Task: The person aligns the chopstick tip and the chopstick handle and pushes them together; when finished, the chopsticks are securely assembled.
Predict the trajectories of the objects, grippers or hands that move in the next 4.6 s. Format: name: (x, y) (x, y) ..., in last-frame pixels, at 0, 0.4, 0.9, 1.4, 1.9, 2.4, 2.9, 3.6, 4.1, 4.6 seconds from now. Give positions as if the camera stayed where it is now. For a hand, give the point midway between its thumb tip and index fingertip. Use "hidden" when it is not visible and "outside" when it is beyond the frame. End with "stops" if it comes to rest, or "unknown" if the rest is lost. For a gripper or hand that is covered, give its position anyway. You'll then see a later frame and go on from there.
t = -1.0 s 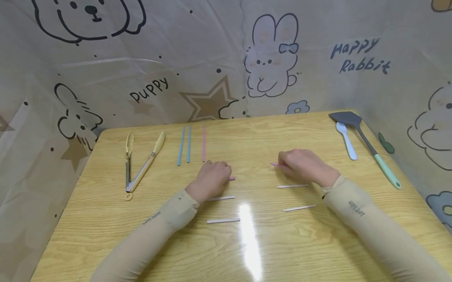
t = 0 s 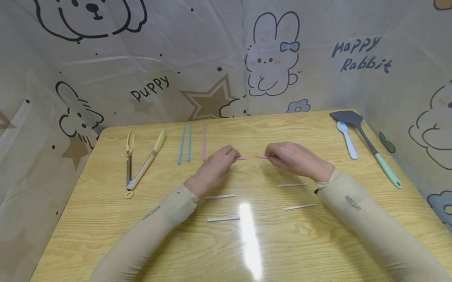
pink chopstick tip: (264, 157) (259, 157) (256, 158) (256, 158) (255, 156) (254, 155) (254, 154) (251, 154) (251, 153) (248, 144)
right hand: (266, 158) (263, 158) (261, 159) (260, 158) (259, 156) (259, 156) (260, 156) (259, 155) (258, 153) (253, 144)

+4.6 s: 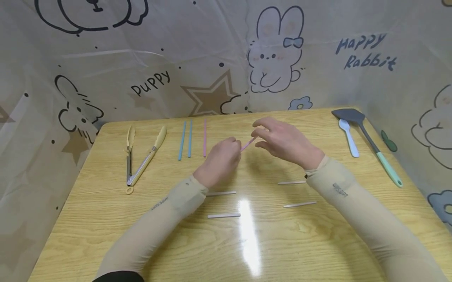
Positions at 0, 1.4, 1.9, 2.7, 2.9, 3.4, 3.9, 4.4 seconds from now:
pink chopstick handle: (242, 149) hidden hidden hidden hidden (217, 147) stops
pink chopstick tip: (251, 142) (217, 123) (216, 123) (216, 128) stops
left hand: (236, 153) (217, 129) (217, 132) (230, 141) (235, 147) (237, 174) (229, 191) (226, 192)
right hand: (254, 142) (255, 150) (253, 151) (258, 157) (261, 162) (277, 175) (281, 181) (284, 184)

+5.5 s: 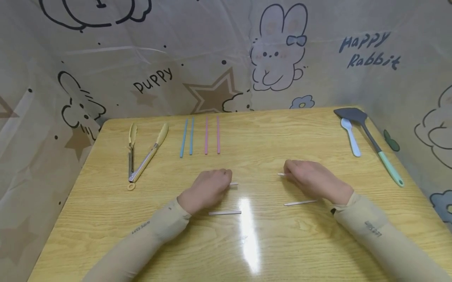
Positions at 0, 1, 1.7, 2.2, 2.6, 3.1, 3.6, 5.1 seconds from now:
white chopstick handle: (233, 184) (248, 167) (248, 167) (249, 165) (249, 164) (249, 164) (247, 161) (234, 137)
white chopstick tip: (282, 174) (260, 165) (258, 166) (258, 163) (257, 163) (256, 163) (256, 159) (237, 126)
left hand: (226, 182) (245, 167) (246, 167) (246, 165) (246, 165) (247, 163) (246, 161) (231, 143)
right hand: (284, 175) (265, 165) (263, 165) (264, 163) (263, 162) (262, 162) (262, 161) (258, 162)

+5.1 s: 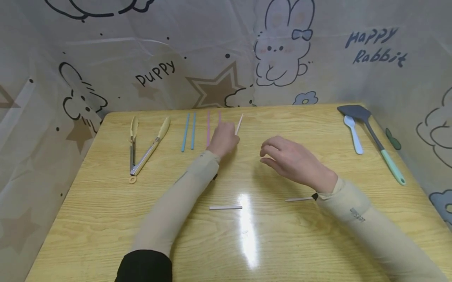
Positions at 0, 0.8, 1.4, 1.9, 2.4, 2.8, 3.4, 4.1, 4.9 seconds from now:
white chopstick handle: (226, 208) (226, 208) (226, 208) (226, 208) (226, 208) (226, 208) (235, 208) (239, 200) (242, 184)
white chopstick tip: (301, 199) (301, 199) (301, 199) (301, 199) (301, 199) (301, 199) (293, 201) (287, 192) (276, 176)
left hand: (233, 139) (236, 133) (235, 133) (237, 135) (249, 166) (235, 193) (228, 205) (231, 198) (235, 183)
right hand: (261, 158) (262, 162) (263, 162) (265, 166) (275, 178) (283, 190) (295, 196) (289, 190) (278, 175)

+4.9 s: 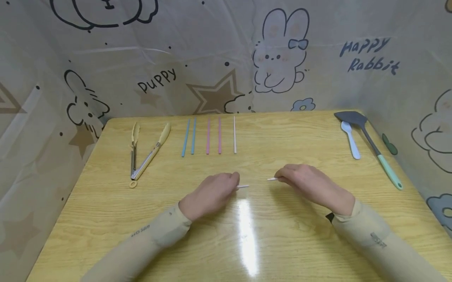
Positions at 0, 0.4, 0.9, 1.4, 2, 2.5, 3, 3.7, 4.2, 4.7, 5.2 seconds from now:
white chopstick handle: (241, 187) (245, 173) (246, 166) (247, 163) (248, 165) (250, 163) (250, 163) (251, 163) (256, 162) (252, 142) (247, 148)
white chopstick tip: (274, 179) (270, 169) (264, 164) (261, 163) (259, 164) (260, 162) (260, 161) (261, 160) (262, 157) (256, 128) (245, 125)
left hand: (234, 186) (239, 173) (240, 166) (240, 163) (242, 165) (242, 165) (241, 165) (243, 167) (250, 164) (248, 151) (246, 143)
right hand: (276, 179) (273, 169) (268, 165) (266, 164) (264, 165) (265, 163) (265, 162) (265, 160) (268, 153) stops

